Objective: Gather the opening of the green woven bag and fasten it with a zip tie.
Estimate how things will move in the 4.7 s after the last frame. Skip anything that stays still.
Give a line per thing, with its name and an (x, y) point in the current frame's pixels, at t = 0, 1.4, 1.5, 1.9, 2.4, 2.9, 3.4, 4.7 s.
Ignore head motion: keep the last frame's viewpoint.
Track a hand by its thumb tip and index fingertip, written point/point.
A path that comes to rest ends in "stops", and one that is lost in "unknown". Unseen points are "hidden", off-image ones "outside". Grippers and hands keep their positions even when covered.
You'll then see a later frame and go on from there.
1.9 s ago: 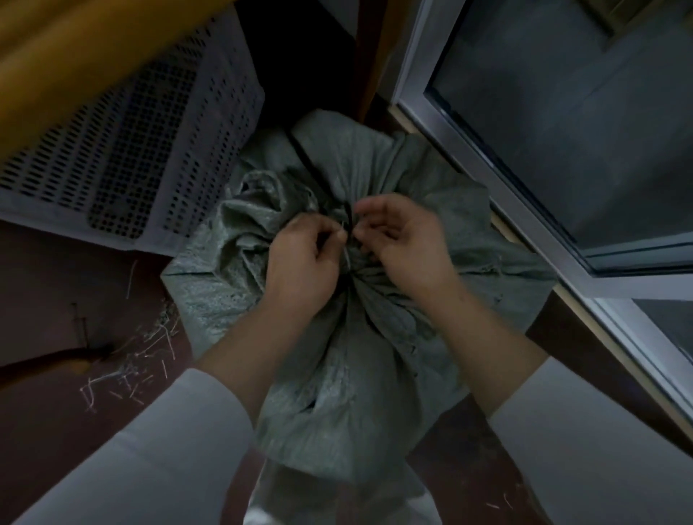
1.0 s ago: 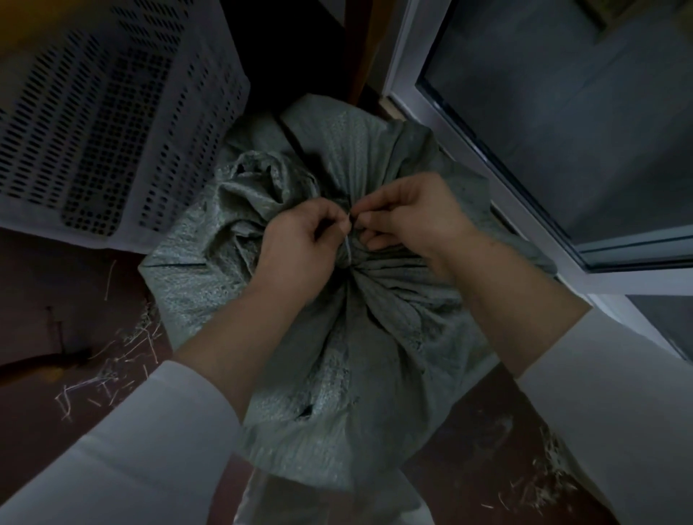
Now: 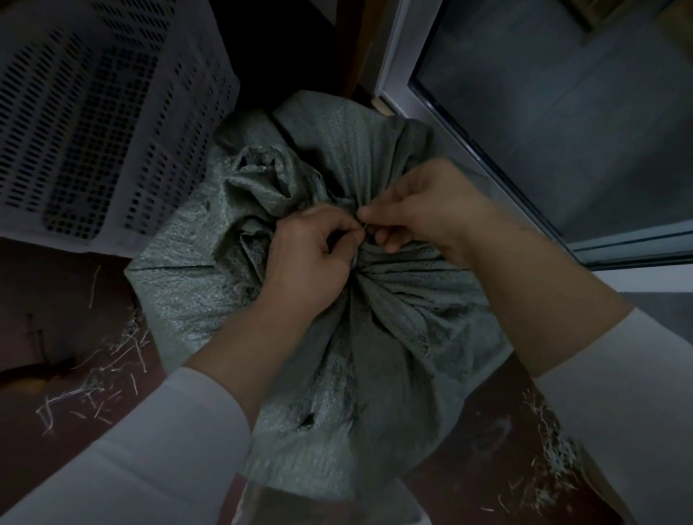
right hand: (356, 217)/(367, 224) (368, 206)/(375, 219) (358, 210)/(373, 226) (359, 218)/(364, 217) (359, 219)/(365, 224) (357, 205)/(364, 211) (363, 196)/(355, 206) (365, 207)/(353, 203)

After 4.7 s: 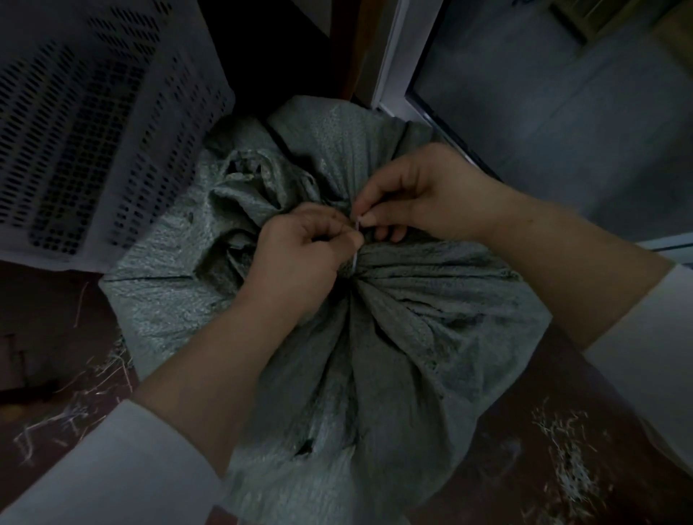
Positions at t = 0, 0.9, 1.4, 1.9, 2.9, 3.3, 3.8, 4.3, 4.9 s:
white zip tie: (356, 240) (355, 249) (357, 248) (357, 247) (358, 252) (358, 253) (365, 238) (366, 240) (366, 253)
left hand: (358, 233)/(362, 243) (360, 227)/(365, 239) (360, 235)/(362, 239) (362, 234)/(363, 241) (362, 229)/(364, 231) (365, 230)/(368, 230) (371, 254)/(373, 207) (366, 260)/(362, 243) (362, 265)/(360, 234)
right hand: (361, 220)/(347, 216) (364, 228)/(340, 209) (363, 227)/(350, 225) (362, 226)/(350, 223) (367, 229)/(353, 226) (366, 231)/(362, 228) (368, 225)/(366, 228) (375, 219)/(370, 220) (365, 235)/(385, 234)

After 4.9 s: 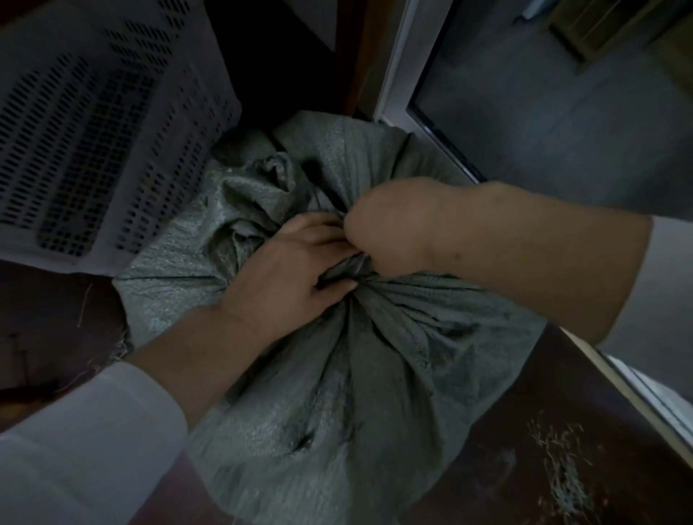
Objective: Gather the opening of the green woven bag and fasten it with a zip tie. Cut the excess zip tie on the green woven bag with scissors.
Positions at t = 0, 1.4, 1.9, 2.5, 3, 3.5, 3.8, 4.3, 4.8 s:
green woven bag: (330, 319) (339, 308) (347, 309) (321, 302) stops
white zip tie: (361, 266) (369, 252) (369, 224) (371, 232) stops
left hand: (357, 276)/(357, 247) (363, 248)/(359, 250) (372, 230)/(359, 231) outside unknown
right hand: (360, 249)/(379, 249) (369, 257)/(361, 225) (358, 277)/(360, 233) (393, 45)/(367, 20) unknown

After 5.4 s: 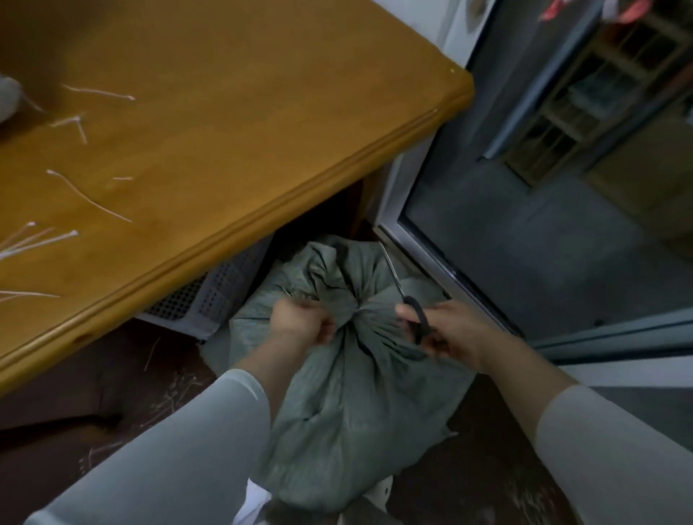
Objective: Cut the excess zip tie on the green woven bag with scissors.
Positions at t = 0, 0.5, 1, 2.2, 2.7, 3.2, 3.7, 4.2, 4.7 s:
white zip tie: (356, 313) (358, 307) (359, 302) (361, 301) (364, 299) (360, 299) (364, 299) hidden hidden
black-handled scissors: (405, 298) (408, 337) (392, 342) (378, 339) (376, 333) (375, 339) (376, 326) (404, 321) (65, 261)
left hand: (325, 313)/(328, 317) (371, 307)/(368, 304) (368, 288)/(358, 291) (372, 286)/(359, 284) (372, 281)/(359, 281) (363, 280)/(351, 286) (368, 278)/(356, 284) (345, 252)/(350, 261) outside
right hand: (391, 312)/(398, 330) (396, 344)/(419, 366) (381, 353)/(416, 363) (369, 347)/(397, 364) (365, 338)/(385, 353) (366, 344)/(392, 361) (365, 333)/(384, 336) (386, 333)/(402, 353) (78, 277)/(96, 247)

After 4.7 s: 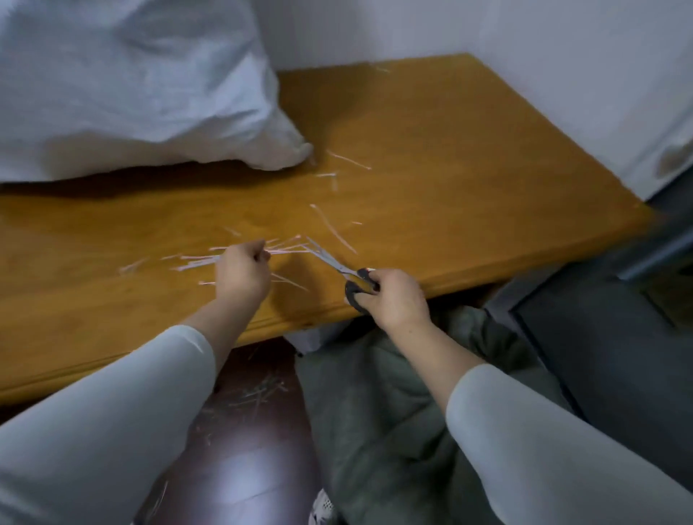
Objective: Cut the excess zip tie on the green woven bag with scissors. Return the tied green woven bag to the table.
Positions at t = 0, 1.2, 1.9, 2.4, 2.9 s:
green woven bag: (401, 422) (401, 422) (423, 434) (418, 435) (414, 435)
black-handled scissors: (349, 275) (260, 262) hidden hidden hidden
left hand: (258, 252)/(261, 238) (442, 342)/(444, 334) (451, 364)/(437, 336) (440, 382)/(409, 330) (412, 380)/(378, 352)
right hand: (351, 288)/(357, 270) (500, 378)/(494, 376) (492, 392)/(491, 375) (484, 376)/(489, 375) (488, 379)/(487, 382)

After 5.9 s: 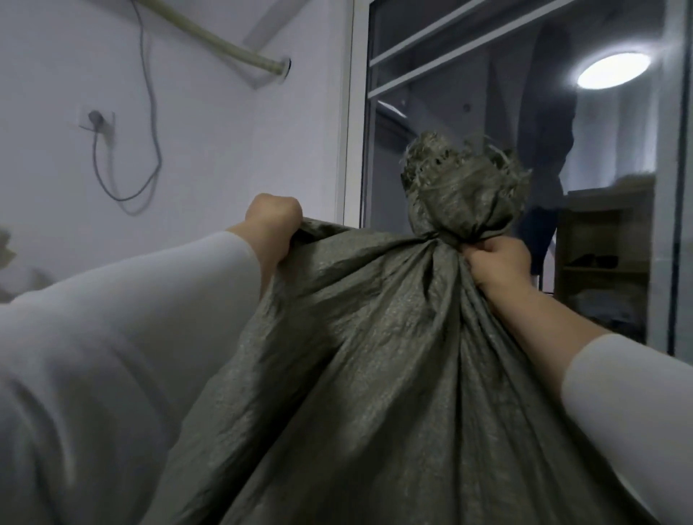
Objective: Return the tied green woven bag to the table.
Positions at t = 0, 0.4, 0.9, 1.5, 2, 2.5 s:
green woven bag: (395, 373) (277, 308) (214, 274) (217, 315) (215, 334) (214, 340)
left hand: (285, 213)/(292, 216) (214, 196)/(214, 198) (153, 190)/(153, 192) (173, 287)/(169, 294) (213, 304)/(208, 283) (198, 325)/(200, 303)
right hand: (462, 246)/(460, 254) (338, 228)/(341, 232) (257, 211)/(256, 215) (245, 273)/(246, 277) (224, 287)/(237, 277) (216, 311)/(228, 294)

